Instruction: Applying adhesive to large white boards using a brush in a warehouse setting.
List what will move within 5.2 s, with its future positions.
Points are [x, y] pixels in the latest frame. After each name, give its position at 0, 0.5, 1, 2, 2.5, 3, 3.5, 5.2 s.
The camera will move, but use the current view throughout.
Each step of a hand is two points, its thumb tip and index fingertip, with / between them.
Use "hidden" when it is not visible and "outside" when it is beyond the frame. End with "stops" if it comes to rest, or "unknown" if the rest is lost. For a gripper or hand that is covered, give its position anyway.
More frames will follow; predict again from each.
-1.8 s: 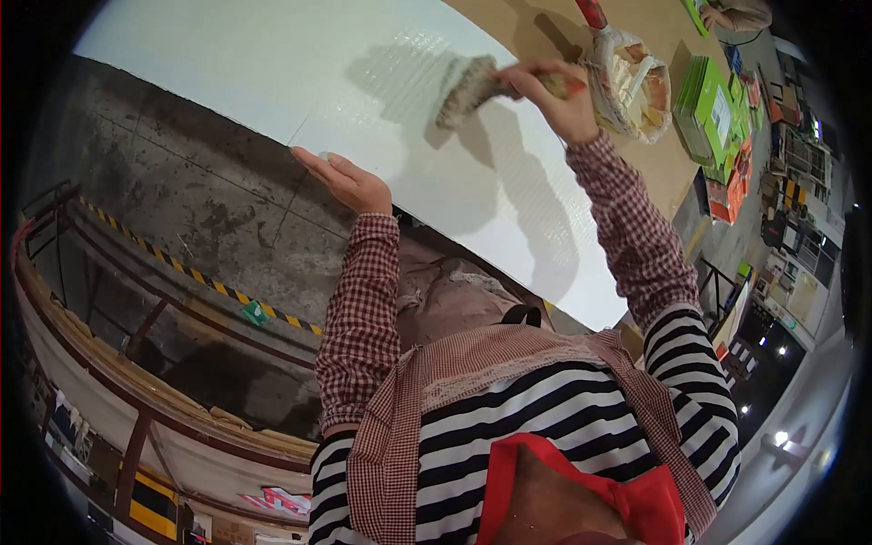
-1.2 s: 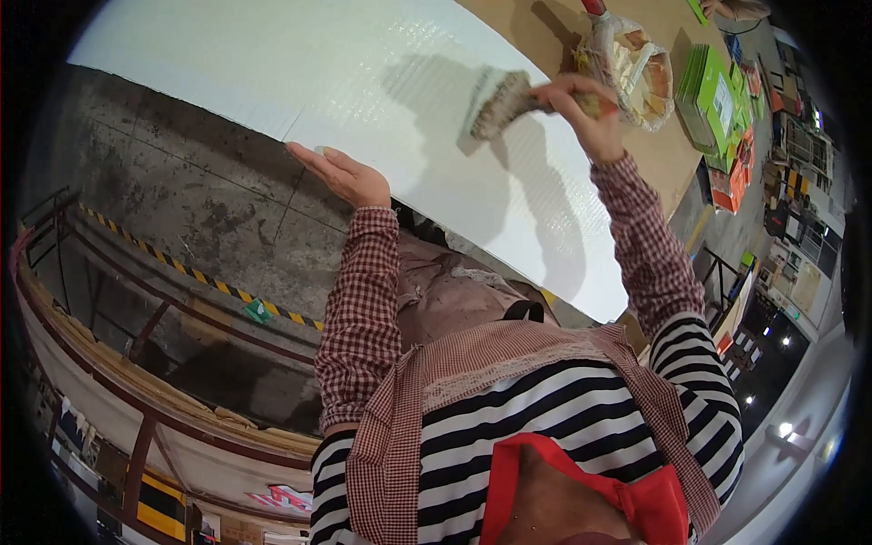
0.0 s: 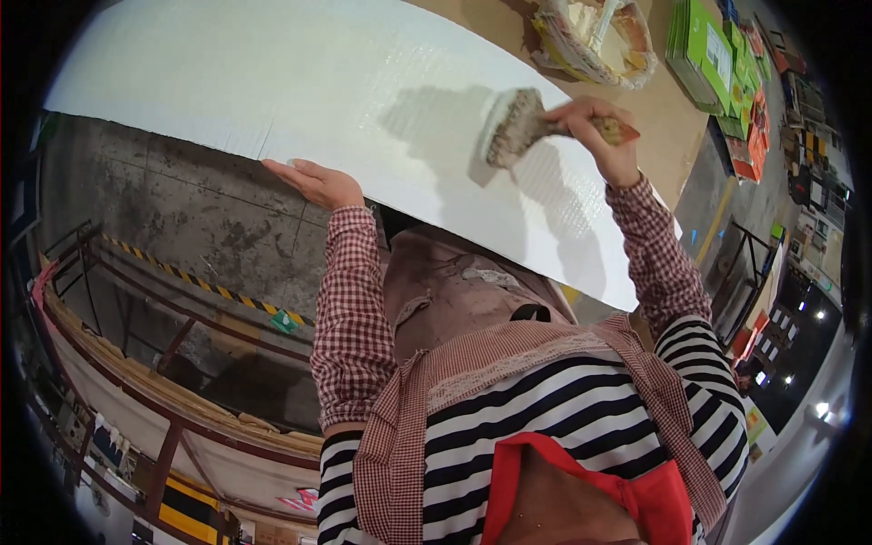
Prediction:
wide glue brush with red-tipped handle: [537, 125] [547, 129] [510, 99] [470, 70] [530, 140] [478, 168] [499, 184] [597, 254]
right hand: [569, 121]/[561, 126] [578, 124]/[570, 127] [542, 87]/[535, 95] [489, 45]/[486, 56] [550, 127]/[548, 135] [495, 178]/[500, 172] [517, 196]/[522, 194] [607, 262]/[611, 261]

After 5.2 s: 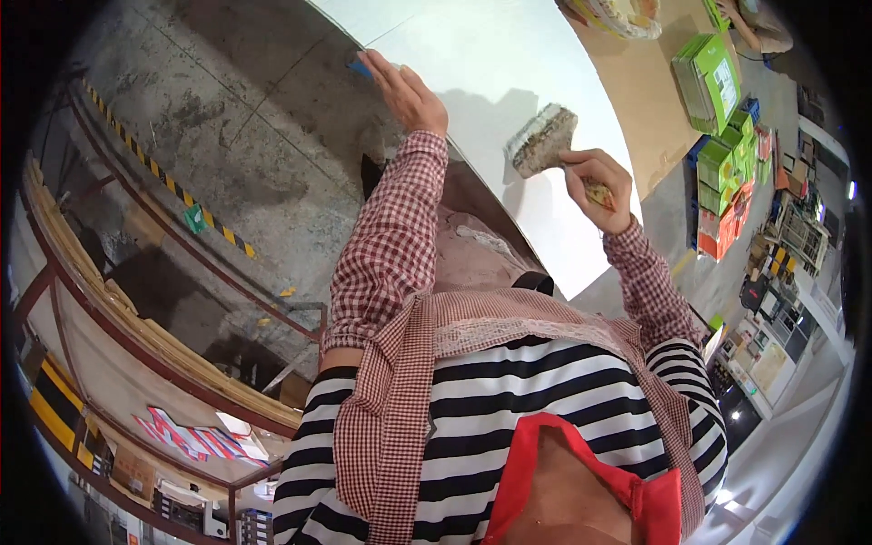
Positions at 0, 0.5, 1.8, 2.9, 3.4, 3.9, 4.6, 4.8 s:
wide glue brush with red-tipped handle: [557, 157] [580, 179] outside [593, 166] [550, 10] [569, 44] [645, 103] [614, 27]
right hand: [568, 170]/[573, 171] [595, 192]/[596, 194] outside [606, 165]/[604, 171] [570, 14]/[567, 17] [590, 50]/[588, 56] [689, 118]/[670, 107] [658, 41]/[641, 27]

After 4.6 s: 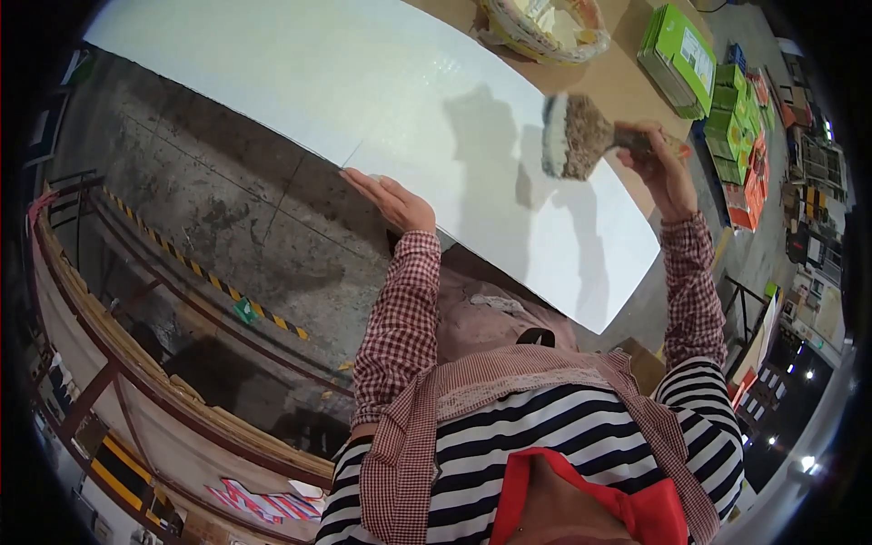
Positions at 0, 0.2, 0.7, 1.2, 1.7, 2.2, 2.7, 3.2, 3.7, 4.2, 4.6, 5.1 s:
wide glue brush with red-tipped handle: [604, 136] [546, 73] [528, 123] [530, 120] [535, 124] [505, 97] [633, 38] [582, 5] outside [604, 3] [657, 74] [619, 216]
right hand: [651, 134]/[629, 129] [591, 69]/[572, 60] [533, 113]/[535, 116] [547, 115]/[546, 119] [555, 120]/[552, 122] [516, 94]/[520, 95] [661, 46]/[660, 39] outside/[587, 0] outside outside [698, 88]/[690, 82] [636, 220]/[635, 220]

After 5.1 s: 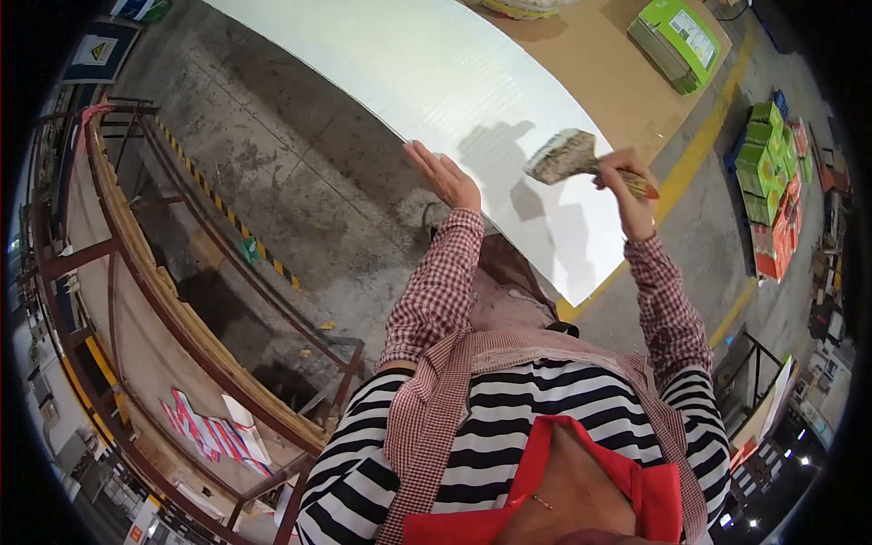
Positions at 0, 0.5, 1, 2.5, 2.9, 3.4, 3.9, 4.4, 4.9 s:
wide glue brush with red-tipped handle: [586, 163] [570, 175] [507, 96] [598, 192] [628, 138] [497, 51] [521, 67] [552, 96] [575, 130]
left hand: [440, 153]/[412, 140] [442, 157]/[414, 143] [443, 159]/[416, 143] [447, 157]/[419, 142] [391, 119]/[364, 112] [393, 122]/[371, 116] unknown
right hand: [604, 170]/[604, 171] [577, 180]/[586, 182] [515, 103]/[524, 99] [611, 193]/[616, 199] [664, 140]/[655, 131] [511, 40]/[513, 46] [541, 53]/[536, 56] [573, 84]/[568, 89] [600, 126]/[594, 129]

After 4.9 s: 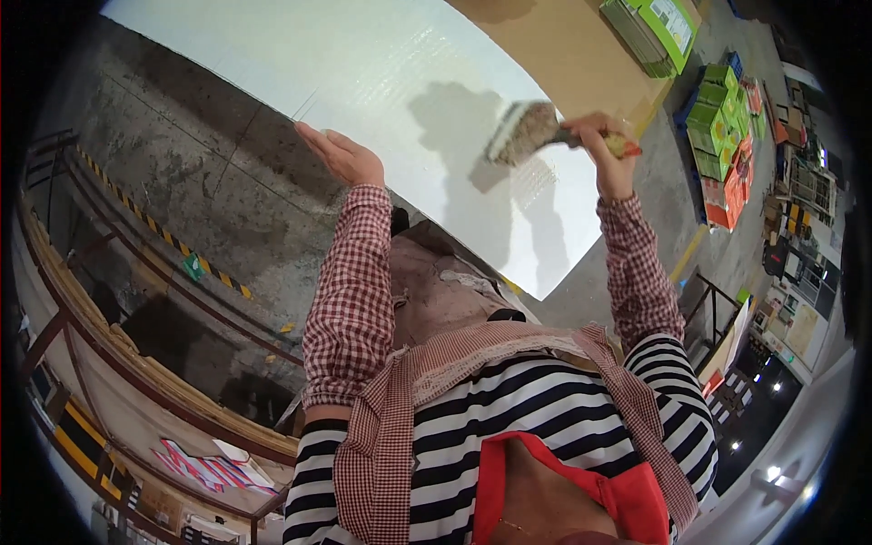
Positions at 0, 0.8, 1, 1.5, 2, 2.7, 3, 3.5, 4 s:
wide glue brush with red-tipped handle: [550, 134] [564, 144] [506, 61] [475, 38] [451, 65] [456, 133] [468, 154] [500, 171] [540, 200]
right hand: [580, 131]/[572, 133] [578, 132]/[574, 139] [536, 52]/[528, 53] [504, 17]/[502, 28] [466, 59]/[473, 63] [467, 142]/[475, 136] [481, 154]/[487, 153] [516, 182]/[519, 183] [557, 210]/[560, 213]

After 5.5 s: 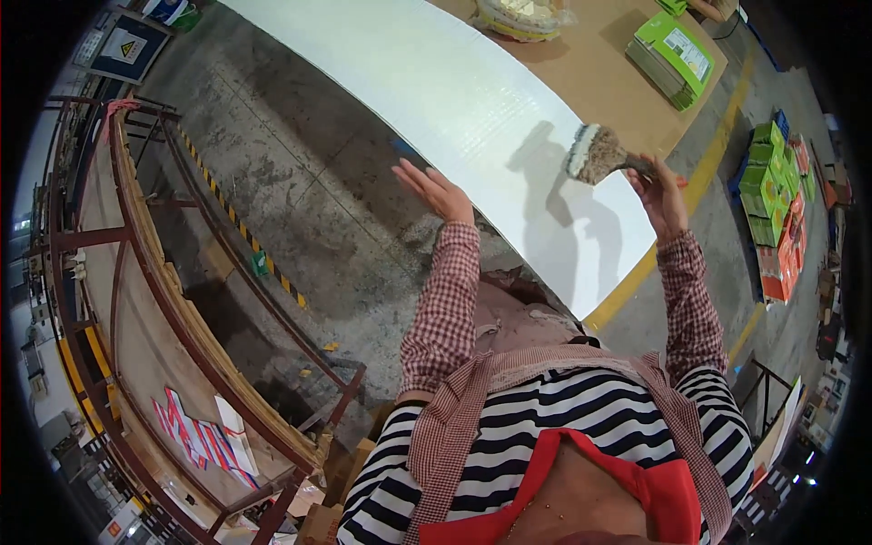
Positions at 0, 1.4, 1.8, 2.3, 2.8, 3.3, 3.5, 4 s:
wide glue brush with red-tipped handle: [616, 158] [572, 149] [584, 163] [599, 190] [608, 194] [616, 204] [592, 158] [499, 73]
left hand: [428, 168]/[401, 160] [426, 155]/[403, 141] [424, 154]/[400, 141] [421, 153]/[398, 141] [422, 151]/[399, 140] [421, 151]/[399, 139] [414, 144]/[389, 136] [369, 97]/[347, 95]
right hand: [658, 161]/[641, 154] [585, 150]/[585, 154] [598, 155]/[596, 161] [614, 183]/[612, 190] [622, 191]/[620, 196] [637, 203]/[631, 208] [617, 157]/[612, 162] [509, 74]/[511, 78]

